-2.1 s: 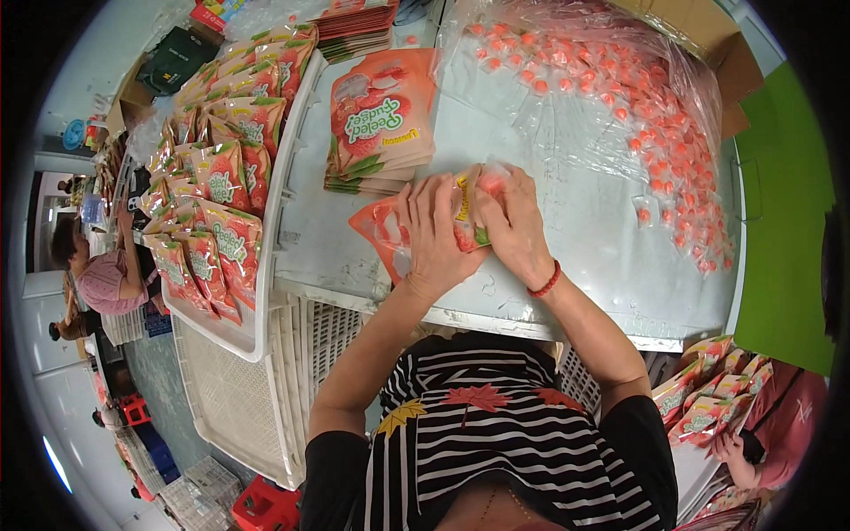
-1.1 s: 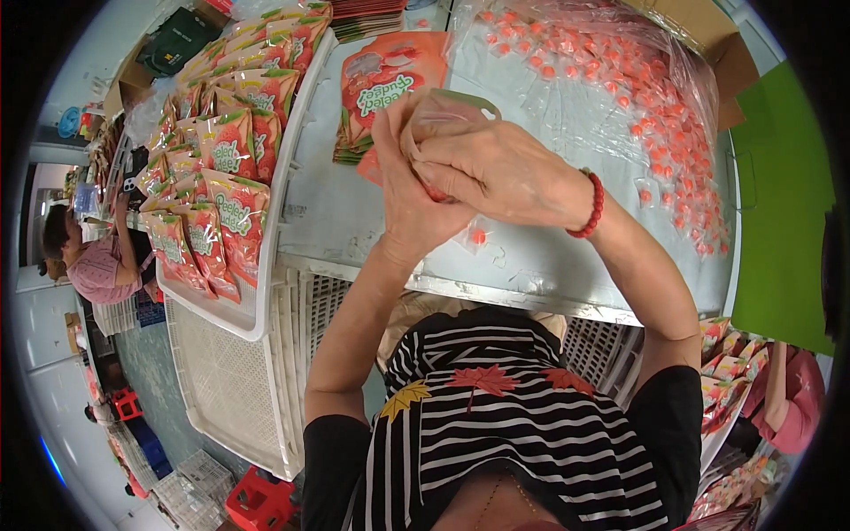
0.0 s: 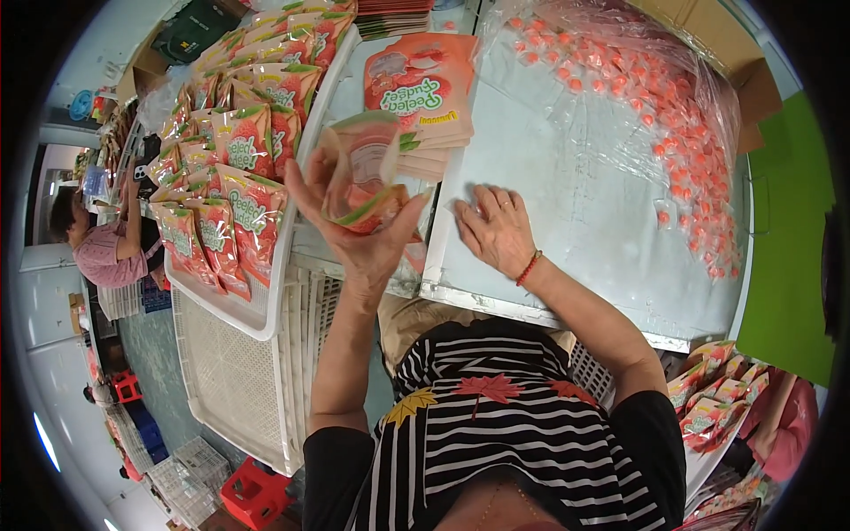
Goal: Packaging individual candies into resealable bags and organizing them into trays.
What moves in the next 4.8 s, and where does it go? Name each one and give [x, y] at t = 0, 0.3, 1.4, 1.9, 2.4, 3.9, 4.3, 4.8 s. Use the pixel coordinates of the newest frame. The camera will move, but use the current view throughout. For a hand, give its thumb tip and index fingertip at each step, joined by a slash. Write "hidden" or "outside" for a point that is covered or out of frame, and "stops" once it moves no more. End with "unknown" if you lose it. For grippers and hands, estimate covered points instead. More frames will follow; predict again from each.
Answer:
peach fudge resealable bag: [368, 183] [427, 171] [475, 181] [482, 160] [491, 161] [486, 252] [477, 237] [447, 209]
left hand: [427, 199]/[294, 155] [484, 203]/[349, 142] [540, 191]/[484, 129] [576, 180]/[516, 108] [561, 186]/[449, 108] [452, 191]/[470, 179] [451, 181]/[463, 168] [429, 178]/[386, 126]
right hand: [464, 223]/[462, 205] [474, 219]/[479, 213] [546, 131]/[551, 123] [486, 147]/[505, 118] [519, 173]/[516, 148] [539, 222]/[559, 198] [526, 214]/[550, 200] [535, 203]/[535, 186]

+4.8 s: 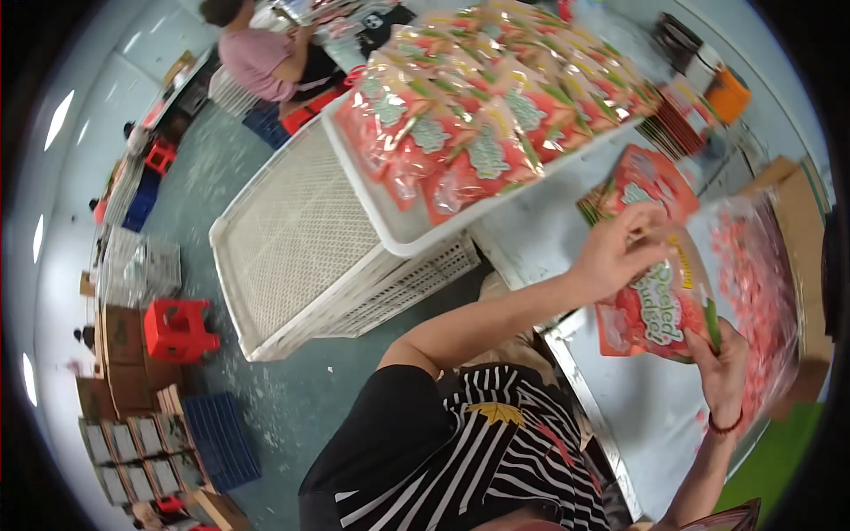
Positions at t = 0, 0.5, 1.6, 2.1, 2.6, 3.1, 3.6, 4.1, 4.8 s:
peach fudge resealable bag: [653, 299] [530, 150] [386, 80] stops
peach fudge resealable bag: [647, 186] [647, 186] [647, 186] [647, 186] [634, 184] [663, 267] [653, 278] [659, 300] [630, 327]
left hand: [662, 273]/[659, 218] [545, 193]/[507, 135] [457, 95]/[443, 73] [616, 230]/[630, 220] [627, 219]/[625, 205] [654, 290]/[654, 282] [647, 329]/[666, 320] [651, 361]/[672, 352] [627, 385]/[673, 360]
right hand: [685, 336]/[691, 326] [576, 229]/[571, 191] [620, 329]/[612, 328] [612, 336]/[604, 332] [611, 332]/[605, 328] [658, 312]/[652, 315] [646, 330]/[639, 339] [669, 336]/[664, 318] [642, 338]/[632, 320]

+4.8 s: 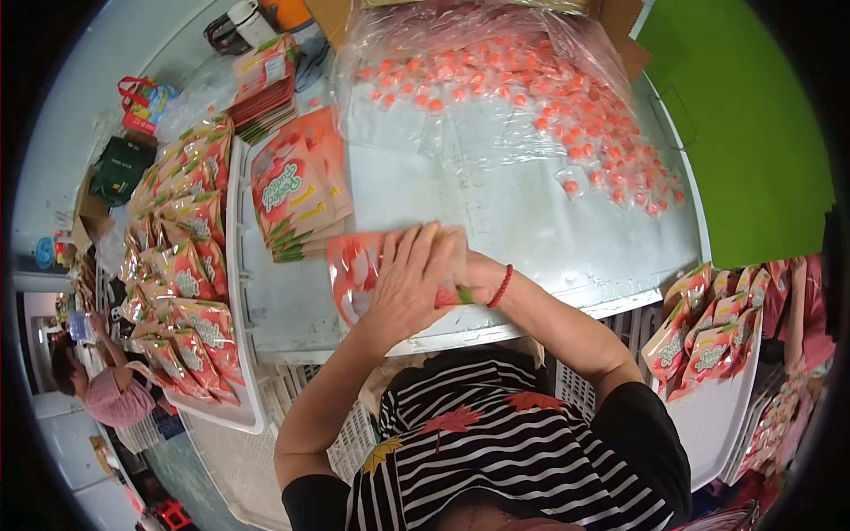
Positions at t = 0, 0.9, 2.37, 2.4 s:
peach fudge resealable bag: [396, 272] [329, 281] [338, 304] [338, 303]
small bunch of wrapped pink candies: hidden [476, 167] [458, 189] [455, 189]
left hand: [459, 298]/[452, 238] [357, 292]/[292, 249] [356, 304]/[311, 263] [355, 305]/[311, 265]
right hand: [424, 254]/[402, 254] [480, 161]/[485, 140] [460, 192]/[469, 159] [454, 194]/[461, 164]

